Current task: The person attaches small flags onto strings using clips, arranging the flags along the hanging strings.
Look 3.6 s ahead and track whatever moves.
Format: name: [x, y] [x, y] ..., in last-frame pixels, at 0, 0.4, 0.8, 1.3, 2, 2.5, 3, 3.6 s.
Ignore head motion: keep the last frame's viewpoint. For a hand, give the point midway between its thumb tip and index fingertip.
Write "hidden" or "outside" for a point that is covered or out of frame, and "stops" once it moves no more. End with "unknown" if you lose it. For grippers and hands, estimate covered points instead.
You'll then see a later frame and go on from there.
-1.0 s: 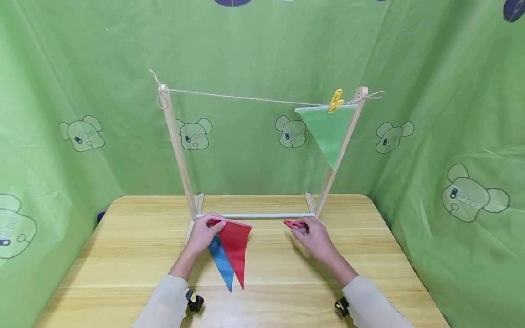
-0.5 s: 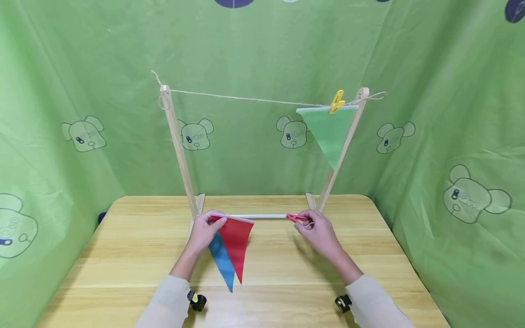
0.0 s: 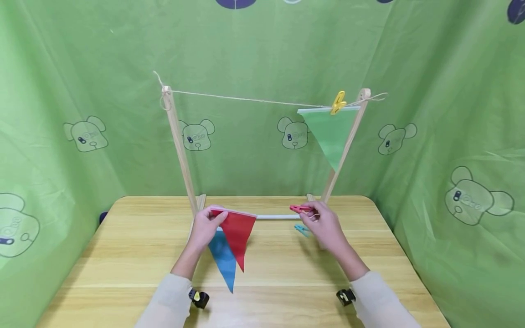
red triangular flag: [238, 232] [239, 225] [239, 219] [243, 211] [246, 202] [250, 194] [251, 187] [254, 174]
red clothespin: [300, 210] [302, 200] [302, 190] [303, 178] [304, 166] [303, 156] [302, 146] [299, 136]
left hand: [240, 211] [240, 204] [242, 199] [243, 191] [248, 183] [251, 174] [251, 167] [255, 154]
right hand: [313, 210] [315, 202] [316, 192] [317, 181] [319, 167] [319, 158] [320, 147] [318, 135]

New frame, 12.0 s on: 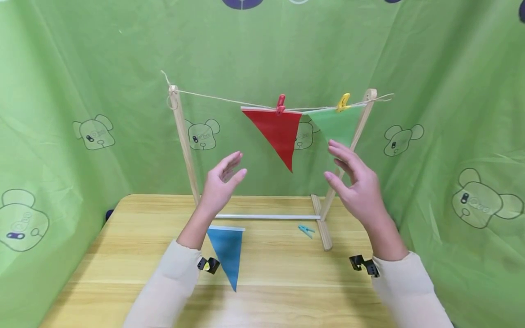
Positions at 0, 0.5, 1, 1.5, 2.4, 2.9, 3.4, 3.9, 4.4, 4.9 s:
left hand: [256, 160] [251, 179] [247, 196] [244, 208] [239, 221] [235, 223] [234, 225] [234, 227] stops
right hand: [339, 162] [332, 182] [325, 197] [319, 212] [318, 226] [318, 228] stops

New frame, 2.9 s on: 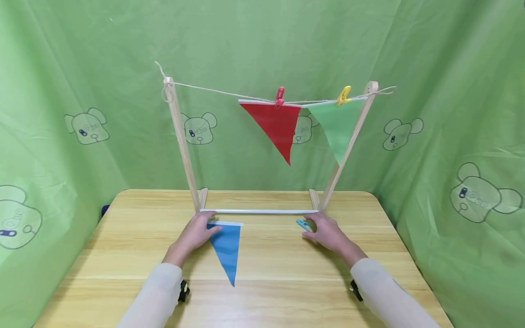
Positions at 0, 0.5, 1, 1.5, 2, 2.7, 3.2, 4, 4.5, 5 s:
blue triangular flag: [227, 245] [227, 245] [227, 245] [227, 245] [227, 245] [229, 244] [231, 243] [233, 241] [233, 237] [234, 234]

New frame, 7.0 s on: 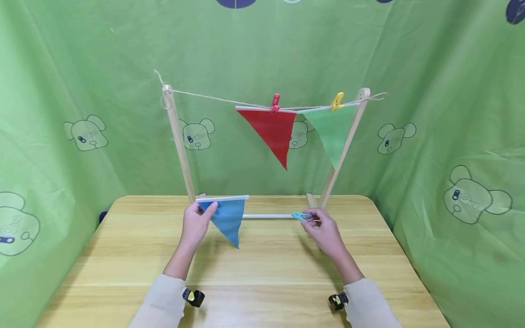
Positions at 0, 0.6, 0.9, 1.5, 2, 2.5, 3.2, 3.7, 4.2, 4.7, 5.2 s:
blue triangular flag: [228, 216] [228, 208] [226, 204] [225, 199] [224, 194] [222, 185] [221, 178] [221, 169] [220, 160] [221, 155] [222, 149]
light blue clothespin: [301, 216] [295, 204] [291, 198] [288, 187] [284, 181] [278, 170] [269, 161] [260, 152] [255, 144] [252, 132] [244, 122]
left hand: [230, 202] [228, 194] [226, 190] [224, 184] [223, 178] [222, 170] [219, 160] [220, 154] [218, 145] [218, 138] [218, 131]
right hand: [315, 217] [309, 205] [306, 199] [304, 188] [299, 181] [295, 171] [287, 162] [278, 153] [273, 144] [270, 132] [260, 122]

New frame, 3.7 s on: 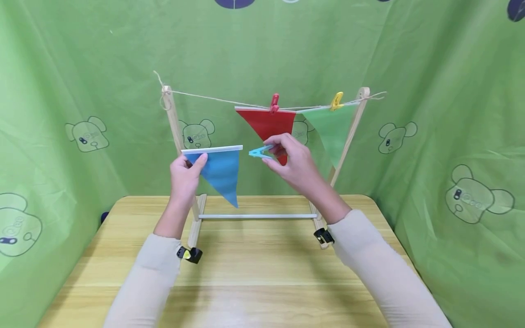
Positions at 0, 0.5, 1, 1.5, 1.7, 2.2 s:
blue triangular flag: [221, 169] [219, 161] [220, 155] [221, 149] [220, 146] [221, 141]
light blue clothespin: [259, 152] [254, 144] [251, 132] [243, 122] [237, 116] [231, 96]
left hand: [219, 154] [218, 146] [218, 139] [217, 132] [217, 128] [217, 121]
right hand: [277, 153] [272, 145] [269, 133] [259, 123] [255, 116] [247, 97]

